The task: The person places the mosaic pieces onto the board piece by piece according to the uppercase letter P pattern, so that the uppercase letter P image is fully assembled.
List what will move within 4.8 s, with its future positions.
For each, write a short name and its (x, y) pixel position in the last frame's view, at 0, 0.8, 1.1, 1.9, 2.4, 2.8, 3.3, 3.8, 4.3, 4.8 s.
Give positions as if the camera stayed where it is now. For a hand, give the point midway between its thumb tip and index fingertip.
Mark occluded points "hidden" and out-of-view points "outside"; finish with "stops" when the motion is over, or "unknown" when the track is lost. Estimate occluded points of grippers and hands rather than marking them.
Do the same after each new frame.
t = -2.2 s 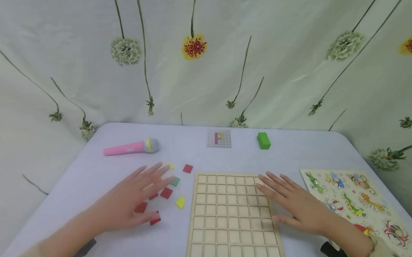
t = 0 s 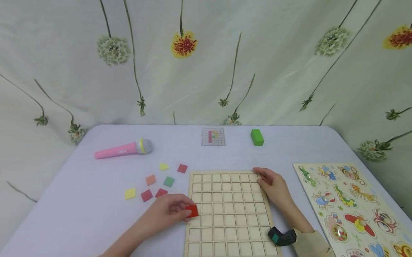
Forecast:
red square tile: (192, 211) (219, 220) stops
red square tile: (150, 220) (150, 220) (152, 222) (156, 225) (203, 221) (218, 231) stops
red square tile: (147, 196) (147, 196) (147, 196) (147, 196) (147, 196) (147, 196) (147, 196) (146, 194) (150, 194) (214, 202)
left hand: (184, 209) (208, 217) (167, 205) (150, 226) (194, 216) (210, 227) (203, 223) (141, 192) (148, 196) (205, 199)

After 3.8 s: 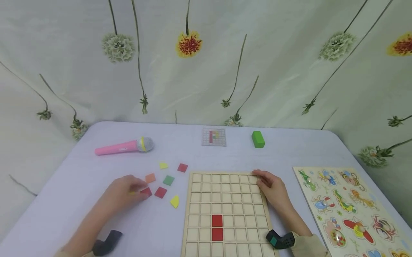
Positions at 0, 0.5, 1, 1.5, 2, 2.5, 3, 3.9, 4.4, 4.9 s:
red square tile: (146, 192) (150, 192) (214, 202) (218, 209) stops
red square tile: (161, 192) (161, 192) (161, 192) (161, 192) (161, 192) (161, 192) (160, 193) (214, 191) (217, 197) (217, 198)
left hand: (141, 190) (148, 193) (205, 198) (210, 207) (206, 206) (164, 192) (155, 195) (204, 189) (207, 193) (214, 200)

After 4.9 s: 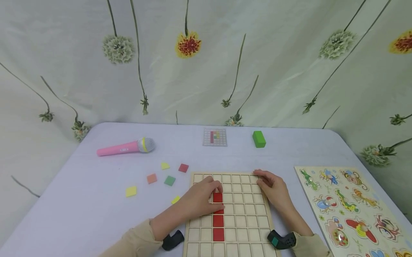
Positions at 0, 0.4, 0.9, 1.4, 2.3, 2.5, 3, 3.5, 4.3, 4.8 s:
red square tile: (183, 168) (183, 168) (183, 168) (187, 170) (218, 188) stops
yellow square tile: (131, 191) (131, 191) (131, 191) (131, 191) (131, 191) (131, 191) (131, 191) (143, 188) (239, 196) (238, 197)
left hand: (215, 201) (215, 201) (178, 167) (181, 168) (210, 185) (205, 184) (129, 184) (142, 187) (231, 192) (223, 191)

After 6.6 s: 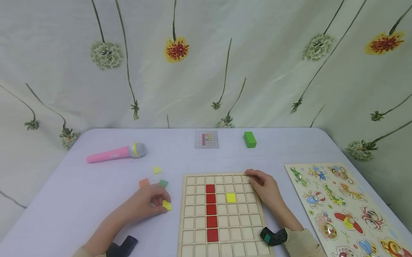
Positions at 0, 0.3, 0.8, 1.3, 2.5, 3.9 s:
yellow quarter-circle tile: (167, 205) (167, 203) (74, 234) (74, 234) (78, 231) (92, 228)
left hand: (161, 205) (161, 204) (160, 203) (95, 193) (74, 229) (85, 228)

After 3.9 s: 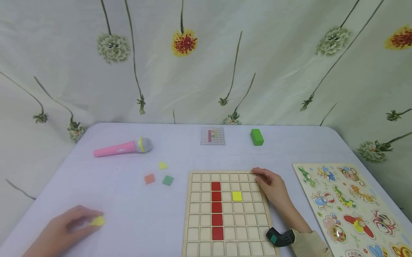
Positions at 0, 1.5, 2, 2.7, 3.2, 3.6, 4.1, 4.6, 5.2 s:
yellow quarter-circle tile: (99, 221) (236, 183) (236, 187) stops
yellow quarter-circle tile: (163, 166) (163, 166) (163, 166) (163, 165) (163, 165) (163, 165) (162, 166) (179, 169) (203, 173)
left hand: (92, 221) (228, 179) (226, 184) (186, 163) (153, 164) (154, 164) (156, 166) (155, 164) (193, 173)

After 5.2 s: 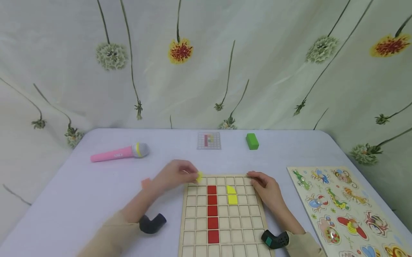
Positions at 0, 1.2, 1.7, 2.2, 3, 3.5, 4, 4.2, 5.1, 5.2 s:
yellow quarter-circle tile: (199, 176) (234, 210) stops
left hand: (190, 176) (223, 207) (227, 210) (224, 212) (225, 210) (229, 212) (228, 211) (227, 210) (221, 207) (221, 208)

